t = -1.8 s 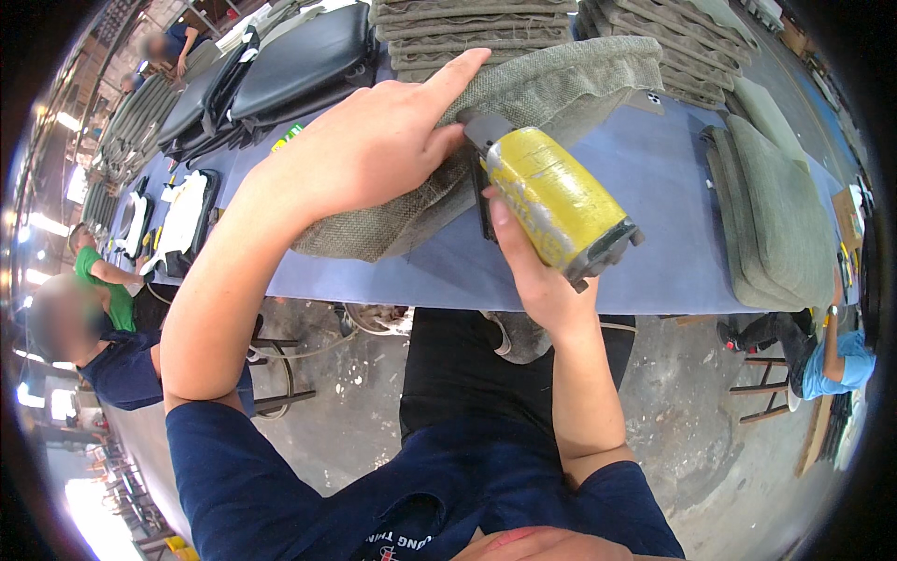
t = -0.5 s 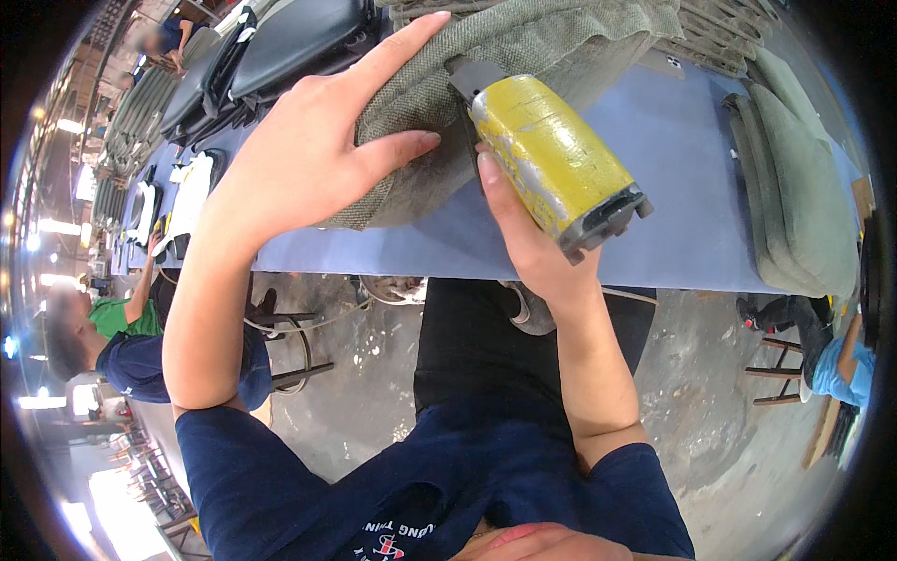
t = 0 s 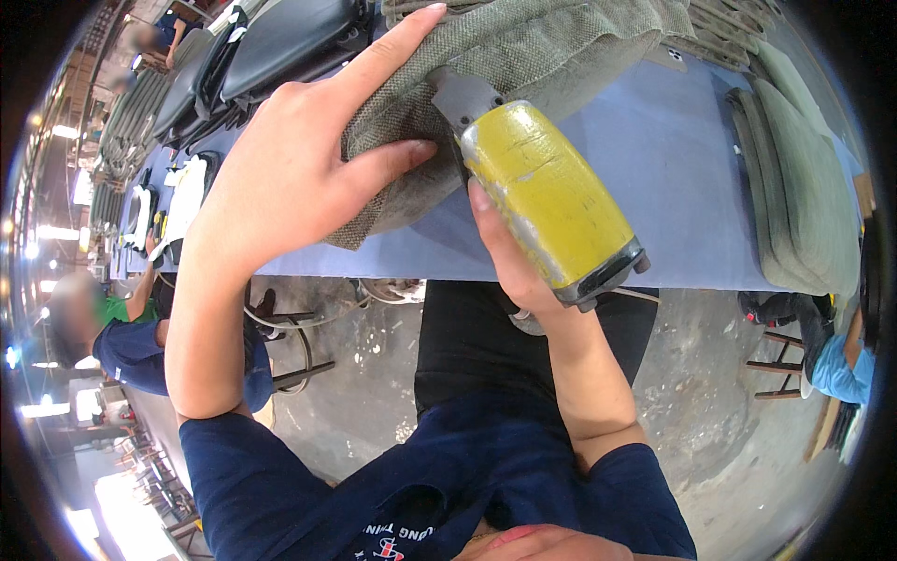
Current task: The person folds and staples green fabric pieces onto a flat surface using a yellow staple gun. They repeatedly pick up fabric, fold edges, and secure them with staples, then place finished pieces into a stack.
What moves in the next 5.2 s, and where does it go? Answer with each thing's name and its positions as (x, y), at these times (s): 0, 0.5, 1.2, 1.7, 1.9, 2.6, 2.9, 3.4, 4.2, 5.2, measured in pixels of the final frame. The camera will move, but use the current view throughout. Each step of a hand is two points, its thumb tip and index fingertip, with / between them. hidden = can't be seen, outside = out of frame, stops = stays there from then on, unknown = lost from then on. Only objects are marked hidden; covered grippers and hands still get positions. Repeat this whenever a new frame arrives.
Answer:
green fabric seat cushion: (469, 91) (484, 79) (458, 85) (385, 87) (397, 83) (274, 177) (214, 260) (483, 269) (498, 182) (456, 199)
yellow staple gun: (544, 194) (549, 176) (547, 187) (634, 185) (683, 191) (688, 202) stops
left hand: (406, 149)/(460, 8) (416, 149)/(462, 6) (404, 150)/(452, 19) (422, 121)/(414, 81) (434, 73)/(420, 43) (287, 116)/(277, 105) (245, 218)/(241, 180) (298, 293)/(297, 264) (404, 180)/(378, 149) (375, 218)/(361, 198)
right hand: (471, 200)/(474, 167) (469, 211)/(478, 180) (473, 199)/(468, 171) (632, 186)/(641, 197) (681, 193)/(694, 183) (652, 111)/(676, 82) (690, 100)/(704, 70) (649, 151)/(679, 110) (644, 200)/(666, 163) (659, 223)/(675, 195)

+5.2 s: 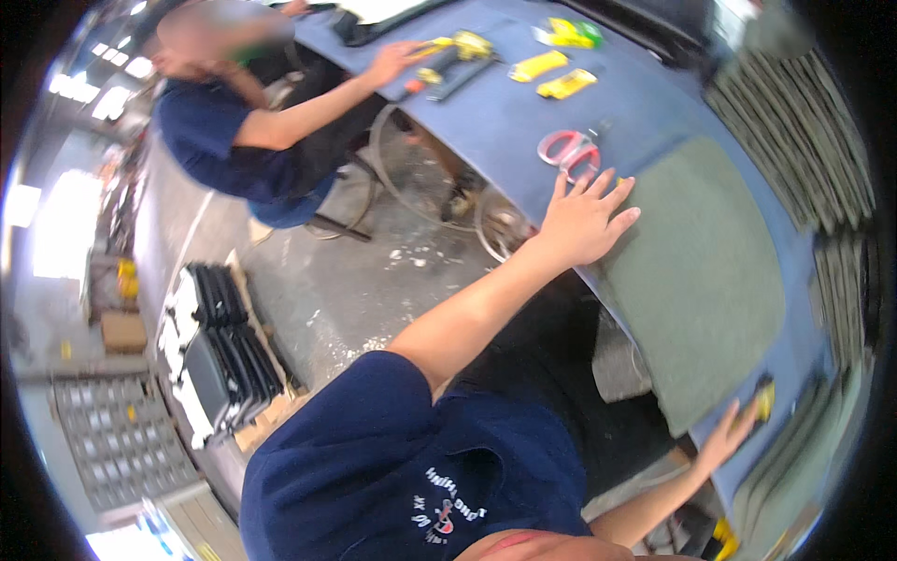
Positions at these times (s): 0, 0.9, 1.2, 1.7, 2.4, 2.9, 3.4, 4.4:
green fabric seat cushion: (694, 280) (695, 328) (711, 353) (785, 354) (763, 340) (767, 321) (775, 359) (803, 305)
left hand: (625, 218)/(620, 186) (556, 297)/(541, 294) (595, 262)/(602, 229) (645, 172)/(645, 141) (662, 198)/(650, 153) (682, 210)/(668, 171) (687, 257)/(699, 180) (718, 171)/(719, 121)
right hand: (737, 405)/(755, 397) (712, 408)/(740, 400) (725, 415)/(740, 413) (772, 464)/(795, 445) (754, 441)/(779, 437) (768, 442)/(784, 434) (786, 451)/(790, 451) (834, 337)/(854, 332)

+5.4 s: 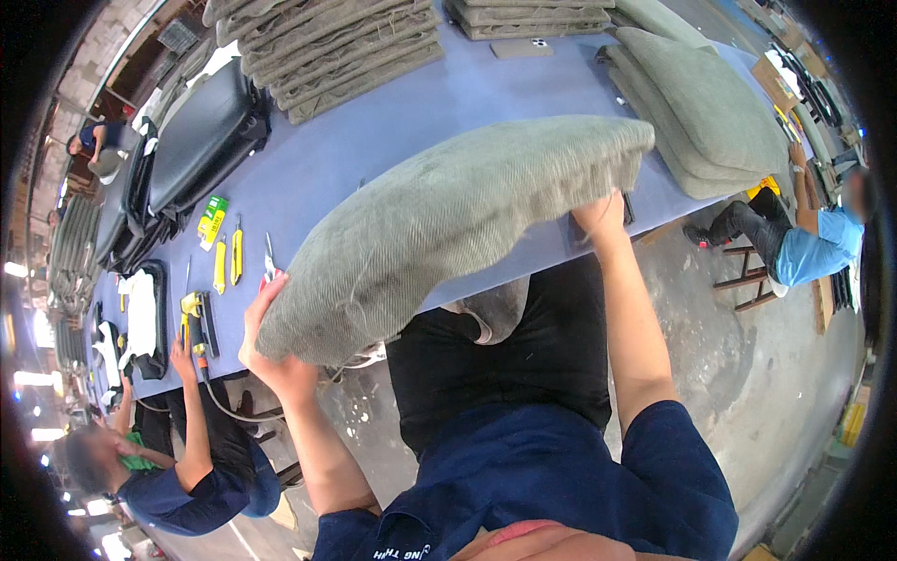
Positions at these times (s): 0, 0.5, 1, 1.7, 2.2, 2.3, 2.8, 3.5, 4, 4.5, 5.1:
green fabric seat cushion: (442, 217) (434, 123) (396, 151) (335, 148) (338, 139) (341, 137) (340, 136) (337, 135) (338, 139) (332, 137) (332, 146)
yellow staple gun: (621, 208) (544, 170) (543, 246) (515, 166) (470, 152) (470, 156) (462, 160) (461, 154) (452, 166) (459, 150) (442, 157)
left hand: (304, 309)/(276, 281) (322, 166)/(312, 52) (391, 102)/(401, 82) (386, 25)/(363, 60) (392, 31)/(386, 51) (393, 37)/(393, 53) (386, 36)/(406, 42) (372, 39)/(411, 41) (370, 41)/(405, 44) (378, 35)/(411, 39) (325, 57)/(339, 81)
right hand: (573, 195)/(584, 177) (506, 207)/(512, 179) (464, 261)/(476, 224) (424, 162)/(428, 151) (401, 173)/(415, 143) (403, 173)/(416, 142) (398, 176)/(409, 136) (391, 178)/(395, 143) (386, 187)/(390, 147) (389, 177)/(394, 155) (381, 181)/(389, 145)

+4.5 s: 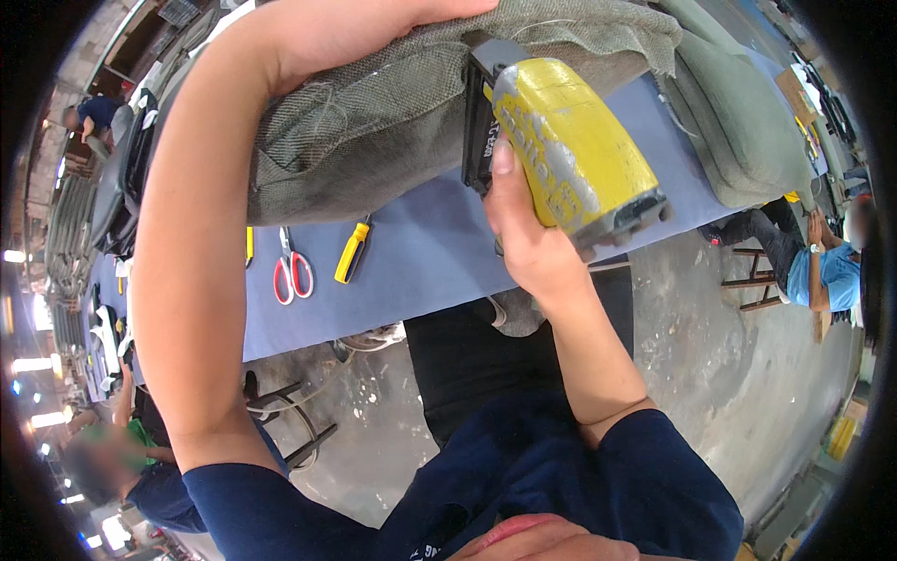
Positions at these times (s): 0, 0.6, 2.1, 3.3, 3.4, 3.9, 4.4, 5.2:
green fabric seat cushion: (428, 105) (417, 116) (413, 109) (434, 97) (419, 108) (495, 172) (519, 185) (485, 189)
yellow staple gun: (563, 144) (552, 150) (496, 179) (571, 176) (588, 176) (650, 194) (632, 195) (632, 195)
left hand: outside/(531, 8) (441, 1)/(422, 38) (474, 1)/(489, 10) (441, 9)/(473, 17) (429, 12)/(458, 25) (427, 236)/(478, 108) (428, 255)/(454, 140) (433, 268)/(386, 192)
right hand: (482, 163)/(488, 137) (478, 168)/(492, 126) (420, 193)/(444, 135) (501, 199)/(500, 160) (553, 208)/(555, 179) (638, 184)/(659, 166) (635, 155)/(700, 110) (549, 213)/(548, 163)

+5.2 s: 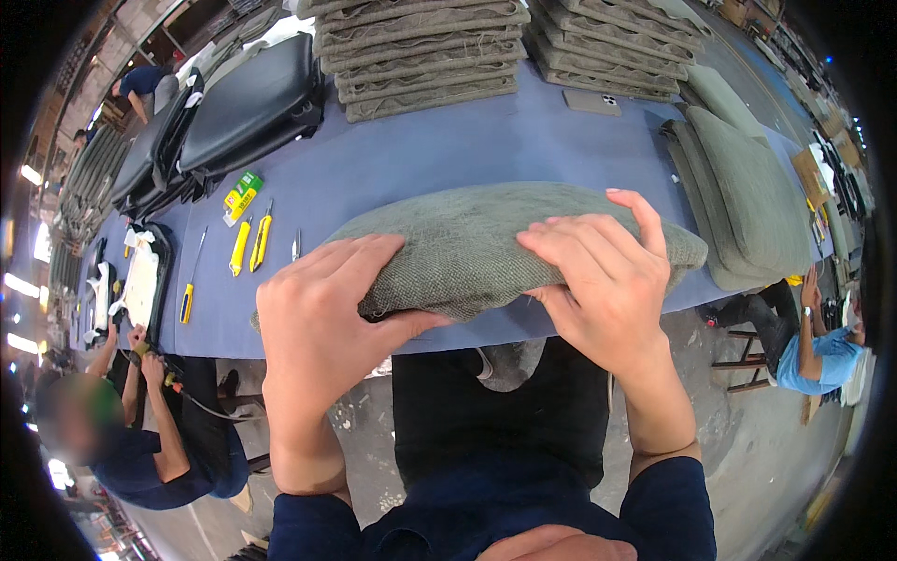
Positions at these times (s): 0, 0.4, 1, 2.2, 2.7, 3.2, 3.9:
green fabric seat cushion: (476, 252) (502, 243) (494, 247) (442, 312) (471, 275) (464, 276) (463, 271)
yellow and black screwdriver: (355, 281) (355, 281) (355, 281) (355, 281) (355, 281) (350, 279) (311, 304)
left hand: (420, 314)/(390, 241) (406, 297)/(377, 227) (618, 292)/(612, 221) (285, 357)/(289, 283) (405, 308)/(377, 271) (351, 287)/(336, 280) (322, 318)/(302, 316)
right hand: (531, 282)/(534, 237) (597, 270)/(629, 205) (621, 239)/(689, 163) (701, 318)/(696, 241) (586, 299)/(591, 260) (521, 353)/(521, 303) (468, 365)/(450, 313)

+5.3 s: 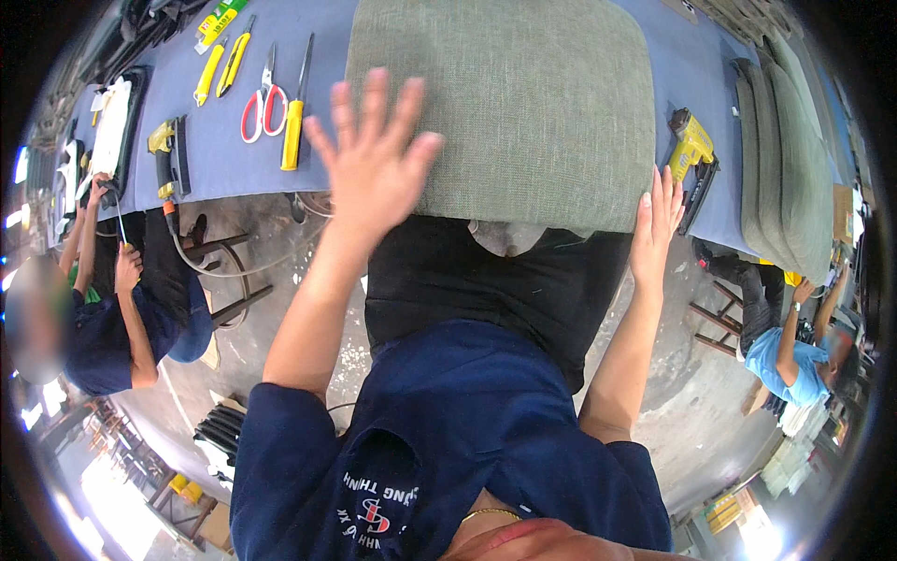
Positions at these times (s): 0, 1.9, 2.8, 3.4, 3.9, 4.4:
green fabric seat cushion: (505, 112) (501, 85) outside (513, 21) (534, 35) outside
yellow and black screwdriver: (294, 123) (294, 123) (294, 123) (305, 109) (200, 111) (155, 164)
left hand: (435, 141)/(418, 88) (406, 112)/(369, 73) (250, 118)/outside (320, 126)/(299, 119) (218, 87)/(197, 74) (154, 137)/(153, 125)
right hand: (645, 197)/(656, 169) (635, 145)/(651, 116) unknown

